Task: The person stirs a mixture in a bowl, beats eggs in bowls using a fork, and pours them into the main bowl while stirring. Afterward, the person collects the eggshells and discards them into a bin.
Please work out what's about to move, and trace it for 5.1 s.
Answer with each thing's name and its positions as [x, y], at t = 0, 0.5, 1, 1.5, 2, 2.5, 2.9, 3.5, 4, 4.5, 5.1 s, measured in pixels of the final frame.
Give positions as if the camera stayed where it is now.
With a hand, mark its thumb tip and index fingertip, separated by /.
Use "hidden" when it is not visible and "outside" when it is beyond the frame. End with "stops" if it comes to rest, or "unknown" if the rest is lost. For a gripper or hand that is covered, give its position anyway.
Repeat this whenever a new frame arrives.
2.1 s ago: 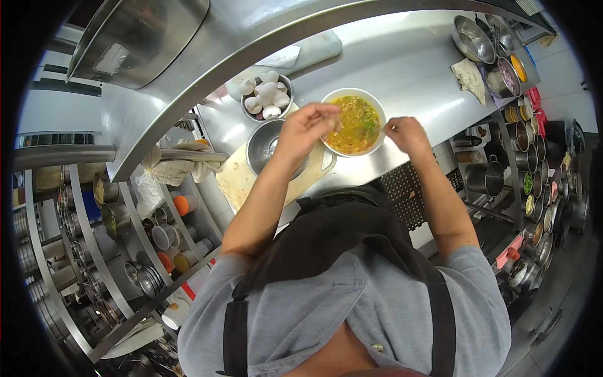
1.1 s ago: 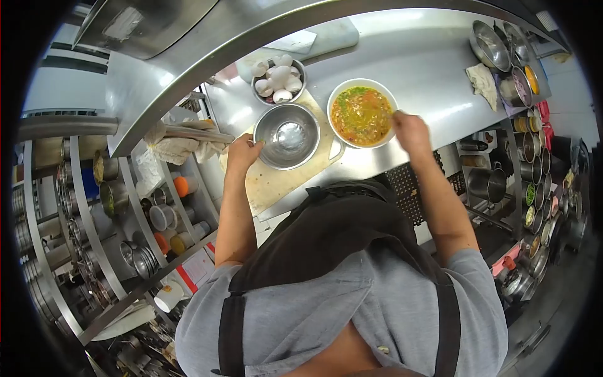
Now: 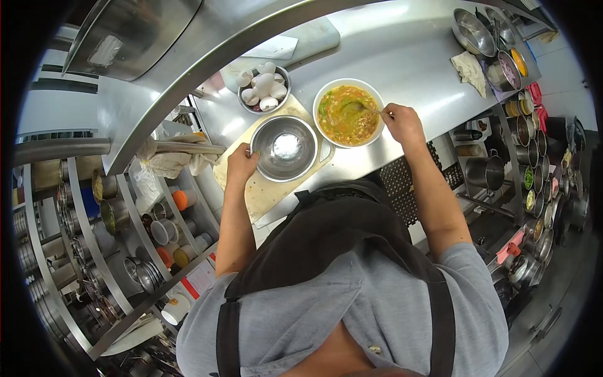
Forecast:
metal fork: [371, 110] [381, 115] [369, 119] [364, 127] [363, 112] [347, 106] [379, 112] [375, 112] [372, 93] [370, 111] [386, 124]
right hand: [383, 112]/[384, 114] [393, 121]/[395, 121] [377, 121]/[378, 121] [371, 125]/[375, 126] [369, 120]/[371, 121] [367, 110]/[365, 108] [393, 117]/[395, 120] [379, 113]/[381, 113] [394, 103]/[392, 103] [382, 119]/[381, 121] [379, 126]/[383, 126]

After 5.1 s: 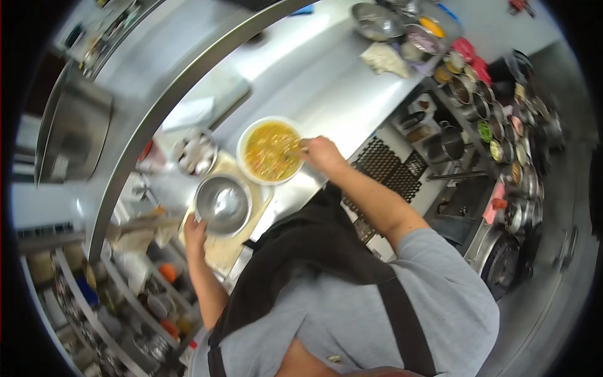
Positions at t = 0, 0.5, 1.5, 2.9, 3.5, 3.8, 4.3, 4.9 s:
medium steel mixing bowl: [223, 204] [293, 141] [414, 54] [425, 26] [433, 26] stops
deep steel pot of eggs: [431, 27] [431, 27] [431, 27] [440, 23] [456, 13] stops
left hand: [205, 220]/[201, 212] [260, 150]/[257, 141] [394, 50]/[390, 47] [411, 29]/[408, 27] [420, 24]/[414, 23] [424, 23]/[419, 22] [421, 26]/[416, 23] [420, 26]/[415, 24]
right hand: [299, 153]/[304, 150] [385, 149]/[384, 153] [445, 79]/[445, 86] [450, 28]/[451, 32] [466, 16]/[468, 20] [466, 12]/[469, 15] [467, 11]/[469, 13] [467, 15]/[470, 18]

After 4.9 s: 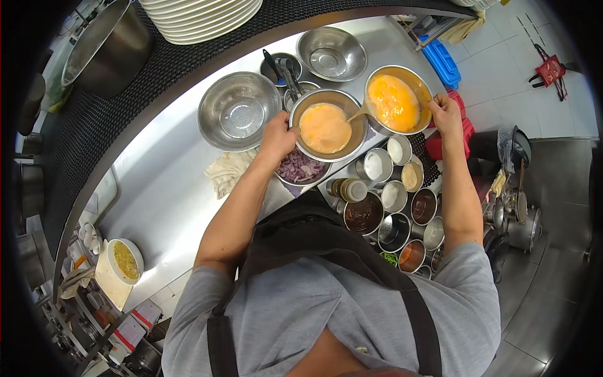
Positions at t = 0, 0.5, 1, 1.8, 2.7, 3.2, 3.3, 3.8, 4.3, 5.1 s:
metal fork: [134, 270] [134, 270] [134, 270] [134, 270] [102, 275] [109, 246] [123, 233] [204, 227] [354, 151] [373, 134]
medium steel mixing bowl: [328, 125] [321, 115] [301, 134] [171, 232] [167, 233] [167, 233] [167, 233] [178, 226] [249, 187] [311, 142]
deep steel pot of eggs: [398, 100] [379, 115] [361, 118] stops
left hand: [296, 130]/[292, 123] [287, 125]/[284, 119] [272, 148]/[267, 137] [170, 248]/[167, 245] [148, 309]/[147, 303] [150, 283]/[149, 276] [153, 270]/[153, 263] [166, 240]/[166, 234] [221, 204]/[222, 193] [277, 152]/[280, 144]
right hand: [429, 102]/[433, 110] [403, 121]/[403, 129] [383, 127]/[383, 131] [153, 268]/[149, 262] [100, 267]/[100, 263] [120, 247]/[122, 242] [137, 236]/[138, 230] [226, 258]/[223, 248] [367, 168]/[367, 162] [381, 140]/[380, 138]

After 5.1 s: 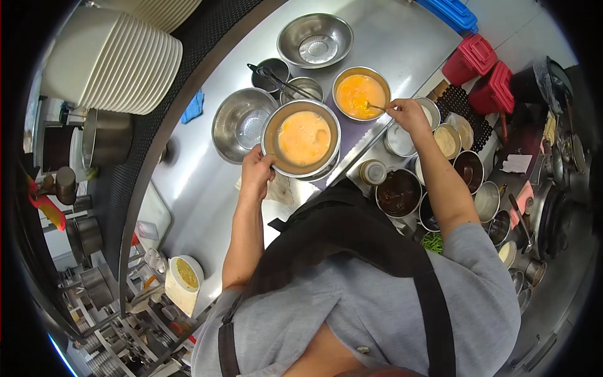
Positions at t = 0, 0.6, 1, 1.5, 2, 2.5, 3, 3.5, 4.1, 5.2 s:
metal fork: [379, 107] [368, 110] [366, 113] [386, 82] [356, 105] [244, 176] [229, 206] [232, 210] [230, 215] [281, 139]
medium steel mixing bowl: [301, 139] [297, 129] [297, 130] [306, 124] [322, 120] [249, 178] [226, 209] stops
small steel bowl: [190, 182] [190, 182] [190, 182] [190, 182] [190, 182] [190, 182] [190, 182] [187, 185] [193, 212] [187, 191]
left hand: [274, 156]/[276, 149] [270, 146]/[272, 138] [270, 146]/[272, 139] [278, 137]/[280, 131] [292, 132]/[294, 127] [232, 201]/[233, 194] [214, 225]/[217, 223] [186, 199]/[185, 200] [189, 223]/[186, 224] [190, 208]/[193, 206]
right hand: [389, 111]/[388, 109] [383, 116]/[383, 111] [385, 119]/[385, 119] [411, 90]/[410, 88] [383, 112]/[384, 105] [265, 172]/[267, 166] [237, 205]/[237, 200] [245, 212]/[245, 207] [243, 216]/[242, 211] [306, 149]/[309, 147]

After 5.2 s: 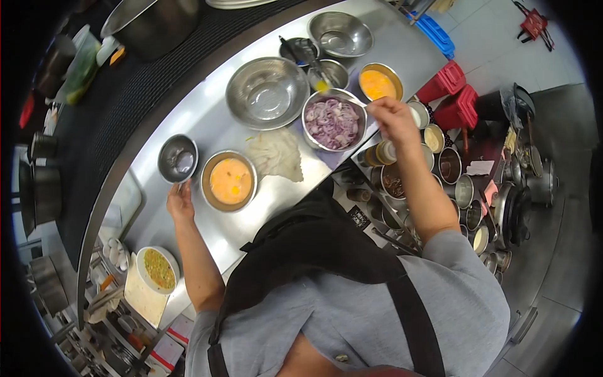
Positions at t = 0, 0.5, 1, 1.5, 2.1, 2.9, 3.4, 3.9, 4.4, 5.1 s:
metal fork: [341, 96] [389, 93] [389, 93] [389, 94] [398, 88] [386, 94] [381, 89] [382, 88] [387, 98] [390, 99]
left hand: [174, 183]/[178, 181] [311, 142]/[313, 132] [387, 113]/[375, 109] [387, 104]/[383, 101] stops
right hand: [370, 107]/[369, 107] [397, 95]/[396, 93] [391, 95]/[393, 95] [394, 95]/[395, 95] [401, 87]/[401, 87] [391, 95]/[391, 92] [387, 84]/[388, 82] [387, 89]/[388, 89] [391, 97]/[392, 96] [396, 93]/[397, 94]

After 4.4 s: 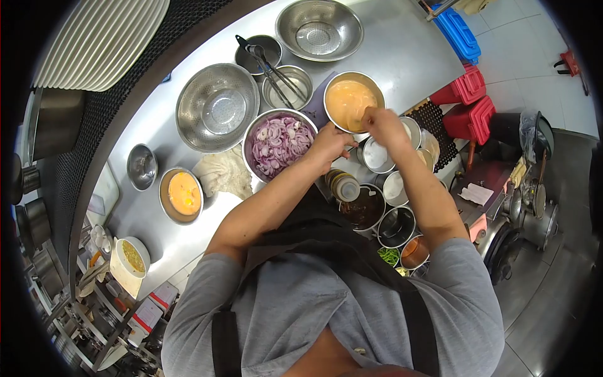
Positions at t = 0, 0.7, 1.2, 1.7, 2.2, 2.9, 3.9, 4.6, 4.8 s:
metal fork: [360, 120] [362, 122] [360, 121] [362, 115] [370, 110] [366, 115] [368, 102] [372, 109] [362, 113]
left hand: [353, 138]/[352, 127] [353, 138]/[352, 127] [353, 138]/[351, 128] [354, 140]/[352, 129] [354, 141]/[352, 130] [354, 139]/[352, 129] [315, 162]/[313, 137] [170, 224]/[164, 225] [173, 222]/[168, 222]
right hand: [365, 119]/[367, 119] [372, 116]/[373, 117] [366, 123]/[368, 122] [372, 117]/[371, 115] [377, 106]/[376, 106] [370, 116]/[372, 114] [380, 106]/[381, 104] [373, 114]/[374, 114] [368, 112]/[369, 112]

